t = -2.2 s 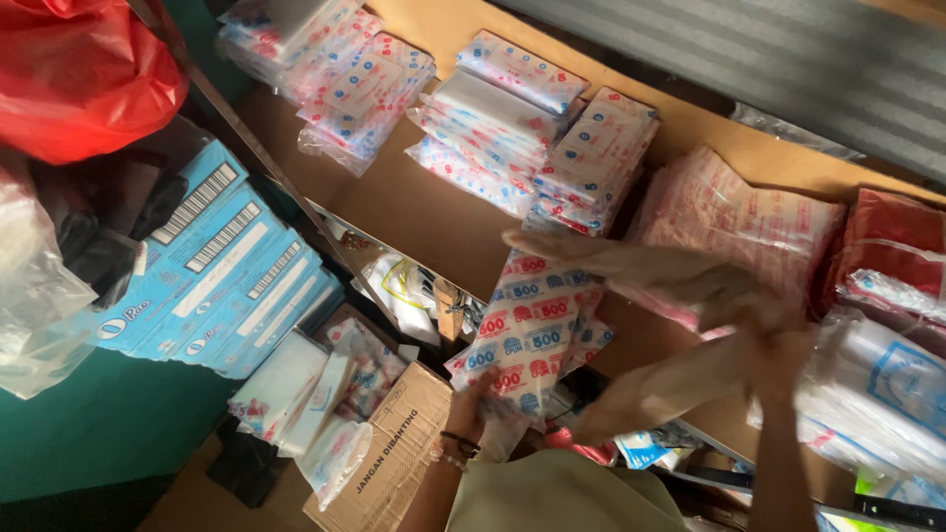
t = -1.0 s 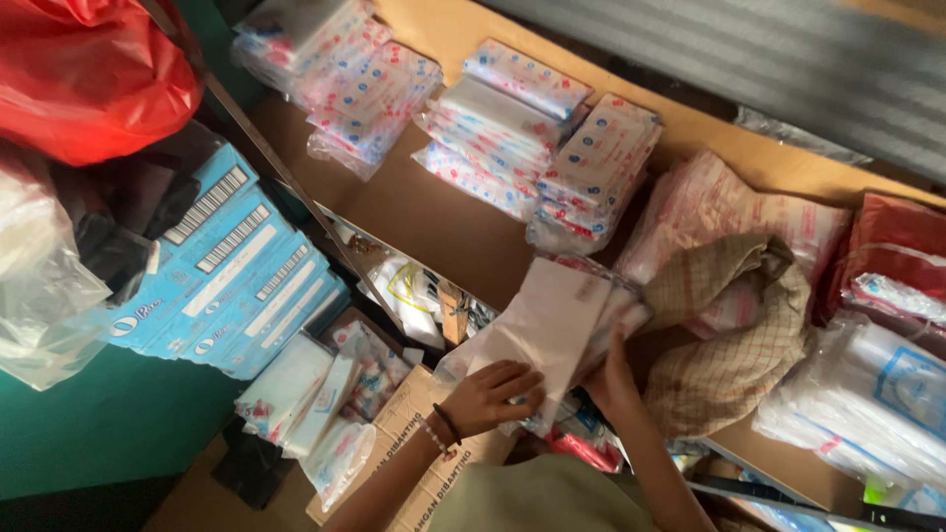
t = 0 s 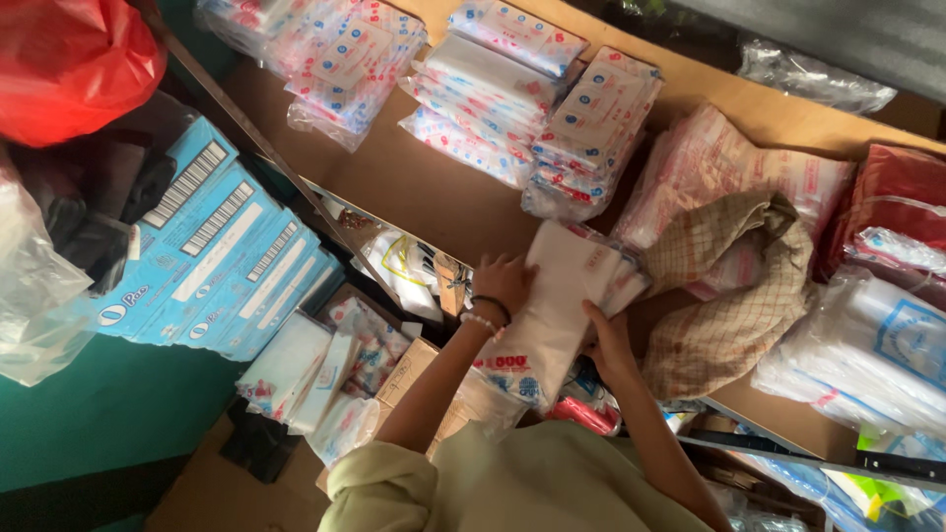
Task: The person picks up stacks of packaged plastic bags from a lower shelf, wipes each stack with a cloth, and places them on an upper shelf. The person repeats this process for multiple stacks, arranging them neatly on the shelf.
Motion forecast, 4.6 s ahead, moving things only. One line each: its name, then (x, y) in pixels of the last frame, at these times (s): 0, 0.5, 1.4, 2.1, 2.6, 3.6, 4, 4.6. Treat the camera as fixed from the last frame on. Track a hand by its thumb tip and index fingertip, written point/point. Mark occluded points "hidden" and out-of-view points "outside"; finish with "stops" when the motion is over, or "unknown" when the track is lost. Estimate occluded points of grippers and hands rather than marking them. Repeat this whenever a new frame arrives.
stack of plastic bag packs printed 500: (559, 313) (569, 315) (505, 313) (440, 220) (400, 119) (340, 45) (342, 39) (335, 30)
left hand: (533, 268)/(526, 261) (560, 270)/(558, 250) (441, 381)/(439, 359) (412, 291)/(393, 271) (386, 185)/(371, 172) (323, 63)/(285, 67) (326, 57)/(272, 78) (333, 73)/(289, 83)
right hand: (587, 305)/(596, 290) (584, 300)/(603, 288) (554, 273)/(536, 270) (499, 212)/(484, 198) (457, 105)/(444, 100) (372, 20)/(372, 19) (374, 20)/(381, 22) (345, 95)/(336, 36)

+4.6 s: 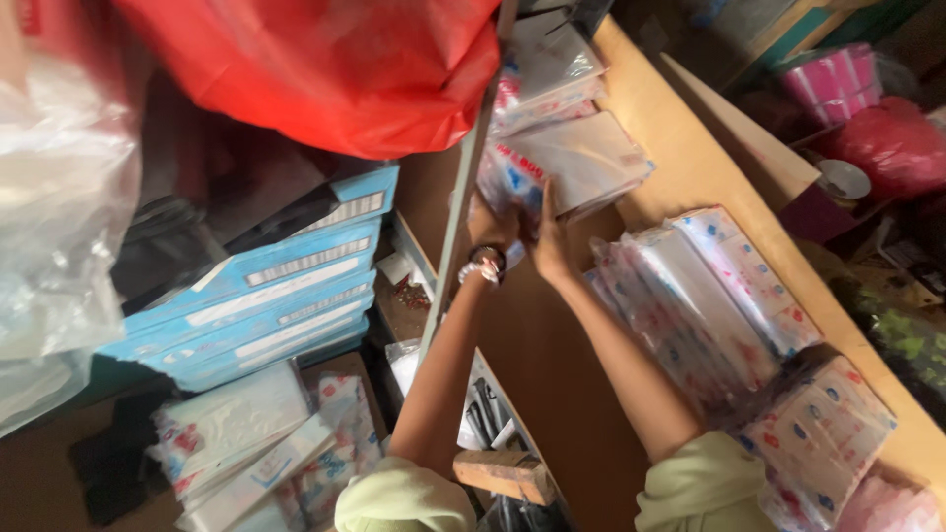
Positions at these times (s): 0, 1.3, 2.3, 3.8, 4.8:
stack of plastic bag packs printed 500: (566, 163) (557, 203) stops
left hand: (525, 192)/(467, 167) (437, 427)/(419, 389) outside outside outside
right hand: (517, 216)/(556, 164) (420, 414)/(416, 382) (264, 527)/outside outside outside

